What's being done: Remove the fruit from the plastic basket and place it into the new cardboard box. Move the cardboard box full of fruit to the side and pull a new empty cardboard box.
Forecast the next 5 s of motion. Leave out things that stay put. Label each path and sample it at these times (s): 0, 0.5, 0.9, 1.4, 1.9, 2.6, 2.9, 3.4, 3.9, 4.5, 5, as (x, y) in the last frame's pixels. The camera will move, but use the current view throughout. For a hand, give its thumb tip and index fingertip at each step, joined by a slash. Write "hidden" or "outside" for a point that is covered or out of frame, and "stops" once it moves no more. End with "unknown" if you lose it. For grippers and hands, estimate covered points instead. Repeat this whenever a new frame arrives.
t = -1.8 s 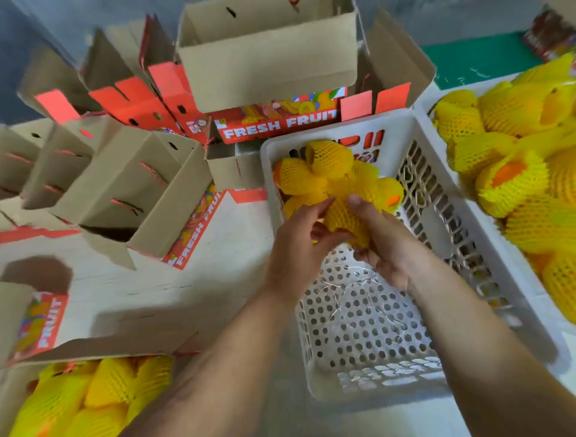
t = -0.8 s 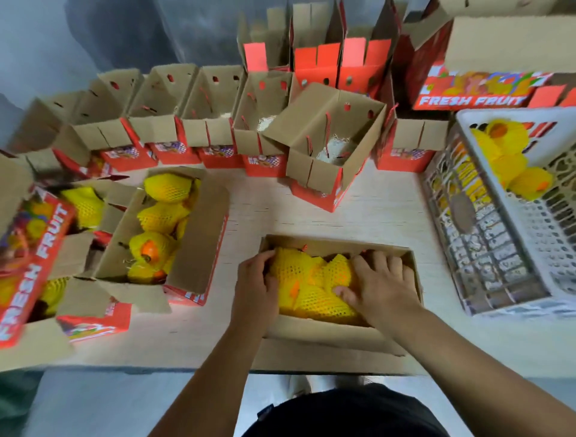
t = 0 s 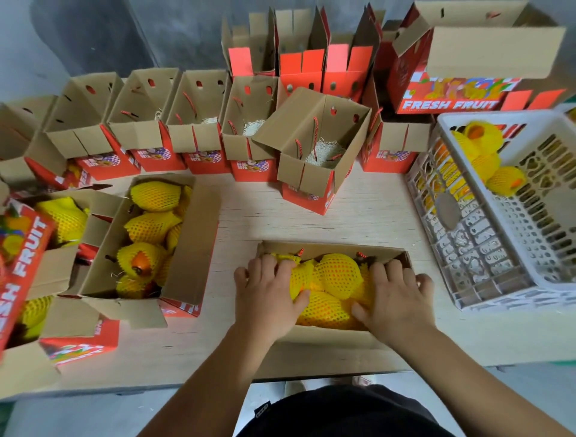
red cardboard fruit box: (331, 293) (331, 297) (332, 286) (135, 177) (47, 224) (70, 214) stops
red cardboard fruit box: (317, 149) (317, 149) (317, 149) (317, 149) (317, 149) (319, 147) (324, 161) (310, 239) (326, 263) (333, 268) (331, 264)
fruit in yellow foam net: (339, 275) (339, 275) (335, 260) (128, 129) (46, 183) (57, 181) stops
left hand: (307, 286)/(289, 263) (263, 271)/(252, 235) (246, 268)/(250, 263) outside outside (253, 181)/(263, 173) (286, 201)/(294, 189) (259, 237)/(250, 207) (261, 247)/(265, 225) (253, 253)/(268, 228) (250, 248)/(258, 225)
right hand: (349, 299)/(373, 275) (387, 289)/(388, 254) (404, 260)/(390, 259) (230, 83)/(202, 77) (77, 185)/(103, 125) (273, 173)/(281, 144) (337, 193)/(332, 184) (348, 240)/(359, 218) (390, 276)/(403, 242) (357, 199)/(359, 223) (352, 128)/(342, 127)

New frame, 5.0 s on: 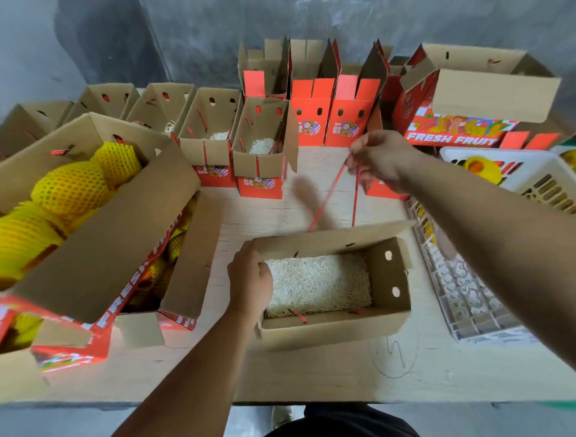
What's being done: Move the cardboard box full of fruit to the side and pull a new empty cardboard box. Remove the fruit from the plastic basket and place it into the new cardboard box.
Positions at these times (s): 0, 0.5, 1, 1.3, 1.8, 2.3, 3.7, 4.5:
red cardboard fruit box: (331, 287) (323, 300) (322, 258) (322, 262) (328, 249) (328, 252) (327, 265) (327, 265)
left hand: (253, 265)/(262, 242) (254, 276)/(266, 254) (310, 286)/(304, 267) (297, 331)/(319, 272) (333, 292)/(346, 262) (311, 285)/(321, 274) (494, 218)/(485, 223) (529, 230)/(501, 200)
right hand: (361, 156)/(351, 155) (282, 250)/(285, 252) (420, 250)/(432, 239) (392, 299)/(379, 297) (343, 285)/(339, 290) (440, 312)/(436, 310) (502, 229)/(507, 212) (495, 193)/(507, 160)

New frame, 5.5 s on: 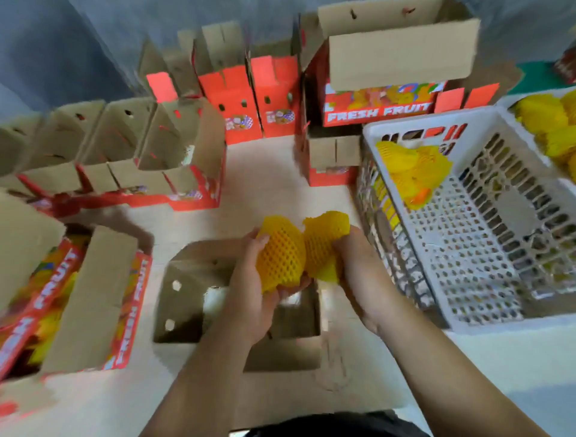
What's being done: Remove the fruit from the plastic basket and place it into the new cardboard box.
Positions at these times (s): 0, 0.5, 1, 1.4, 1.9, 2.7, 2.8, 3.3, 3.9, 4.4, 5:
fruit in yellow foam net: (280, 253) (225, 297) (211, 300) stops
fruit in yellow foam net: (325, 245) (251, 297) (246, 292) stops
fruit in yellow foam net: (430, 165) (430, 165) (430, 165) (430, 165) (426, 164) (447, 186) (440, 194) (445, 190) (444, 191) (457, 182) (203, 261)
fruit in yellow foam net: hidden hidden hidden hidden (485, 145) (485, 145) (485, 145) (485, 145) (457, 169) (489, 184) (276, 259)
left hand: (274, 231)/(280, 230) (219, 277)/(215, 279) (314, 246)/(324, 242) (437, 196)/(430, 202) (408, 209)/(395, 215) (415, 197)/(414, 203) (417, 195)/(416, 202) (456, 210)/(418, 193) (447, 208)/(420, 189) (462, 200)/(431, 184) (210, 263)/(200, 245)
right hand: (329, 238)/(316, 233) (251, 294)/(260, 282) (318, 254)/(309, 242) (446, 208)/(438, 199) (416, 179)/(424, 145) (450, 199)/(427, 175) (439, 212)/(424, 184) (457, 188)/(424, 176) (425, 205)/(425, 185) (482, 188)/(493, 178) (272, 271)/(285, 247)

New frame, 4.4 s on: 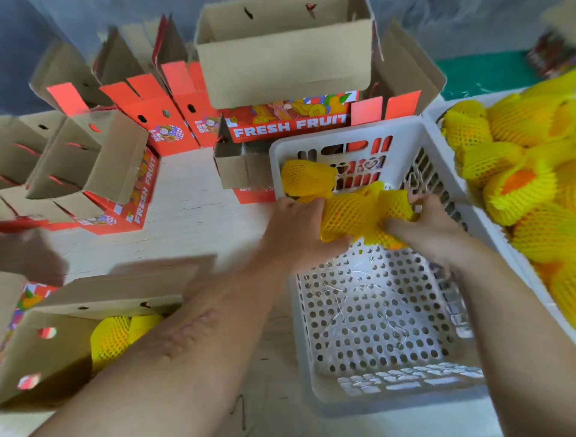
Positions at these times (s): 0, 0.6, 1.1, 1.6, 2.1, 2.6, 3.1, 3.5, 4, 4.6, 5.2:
red cardboard fruit box: (95, 338) (95, 338) (95, 338) (92, 377) (83, 380) (112, 353) stops
fruit in yellow foam net: (145, 328) (145, 328) (145, 328) (145, 328) (145, 328) (145, 328) (145, 328) (170, 371) (152, 341) (140, 339) (140, 339)
fruit in yellow foam net: (347, 216) (15, 333) (29, 367) (65, 392) (36, 410) (92, 393) hidden hidden hidden (102, 378) (102, 378)
fruit in yellow foam net: (389, 216) (70, 341) (48, 399) (102, 390) (142, 384) (165, 369) (147, 344) (163, 343) (159, 339) (130, 393) hidden
left hand: (355, 237)/(328, 216) (10, 341)/(37, 303) (47, 377)/(43, 334) outside (16, 424)/outside (101, 393)/(109, 365) (95, 375)/(115, 348) (134, 362)/(159, 349) (130, 362)/(144, 327) (162, 312)/(151, 329) (324, 248)/(311, 250)
right hand: (379, 222)/(400, 206) (77, 351)/(114, 313) (59, 359)/(71, 349) (73, 422)/(86, 354) (144, 391)/(158, 349) (171, 391)/(177, 336) (150, 351)/(176, 312) (166, 351)/(191, 311) (155, 351)/(186, 313) (150, 330)/(153, 304) (358, 234)/(371, 201)

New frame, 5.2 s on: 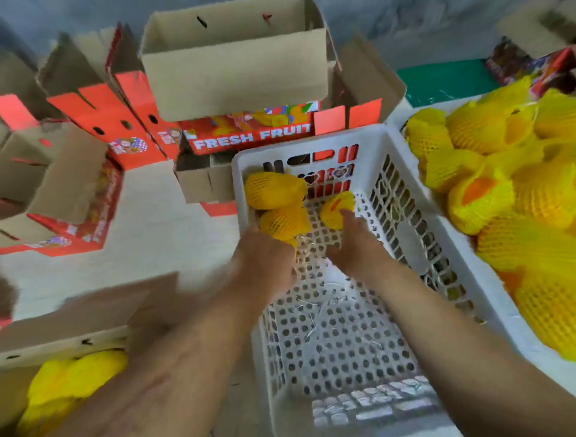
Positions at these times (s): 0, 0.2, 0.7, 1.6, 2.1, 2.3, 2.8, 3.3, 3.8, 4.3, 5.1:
fruit in yellow foam net: (337, 210) (339, 205) (320, 246) (308, 245) (311, 255) (294, 235) (17, 426) outside outside outside outside
fruit in yellow foam net: (275, 190) (275, 190) (275, 190) (275, 190) (273, 194) (303, 192) (69, 395) outside outside outside outside
left hand: (292, 264)/(279, 267) (289, 261)/(274, 266) (326, 260)/(290, 258) (316, 270)/(299, 231) (317, 275)/(301, 233) (316, 260)/(288, 213) outside/(39, 364) outside outside outside outside
right hand: (328, 247)/(341, 211) (323, 220)/(341, 203) (314, 226)/(315, 257) (310, 214)/(299, 216) (268, 216)/(276, 179) (302, 195)/(310, 175) (16, 392)/(70, 338) outside outside outside outside/(9, 380)

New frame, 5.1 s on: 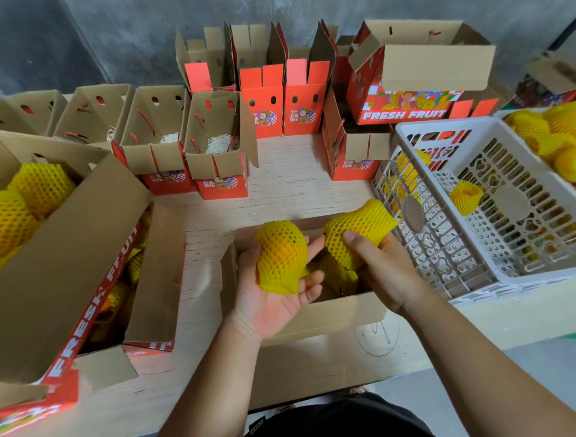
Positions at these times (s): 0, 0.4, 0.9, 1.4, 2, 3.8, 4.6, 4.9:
fruit in yellow foam net: (282, 257) (288, 252) (288, 242) (292, 273) (304, 296) (304, 296) hidden hidden
fruit in yellow foam net: (358, 232) (345, 242) (375, 219) (323, 292) hidden hidden hidden hidden
fruit in yellow foam net: (466, 196) (466, 196) (466, 196) (466, 196) (466, 196) (444, 192) (343, 221) (277, 255)
fruit in yellow foam net: hidden hidden hidden hidden (403, 184) (403, 184) (390, 228) (329, 253)
left hand: (276, 239)/(315, 242) (290, 243)/(319, 239) (310, 253)/(283, 231) (292, 290)/(304, 282) (459, 215)/(460, 219) (493, 193)/(469, 157) (372, 216)/(358, 219) (281, 251)/(272, 250)
right hand: (345, 233)/(342, 229) (333, 247)/(333, 234) (369, 217)/(367, 206) (328, 291)/(328, 281) (460, 220)/(452, 207) (439, 207)/(433, 194) (408, 220)/(396, 214) (332, 252)/(341, 240)

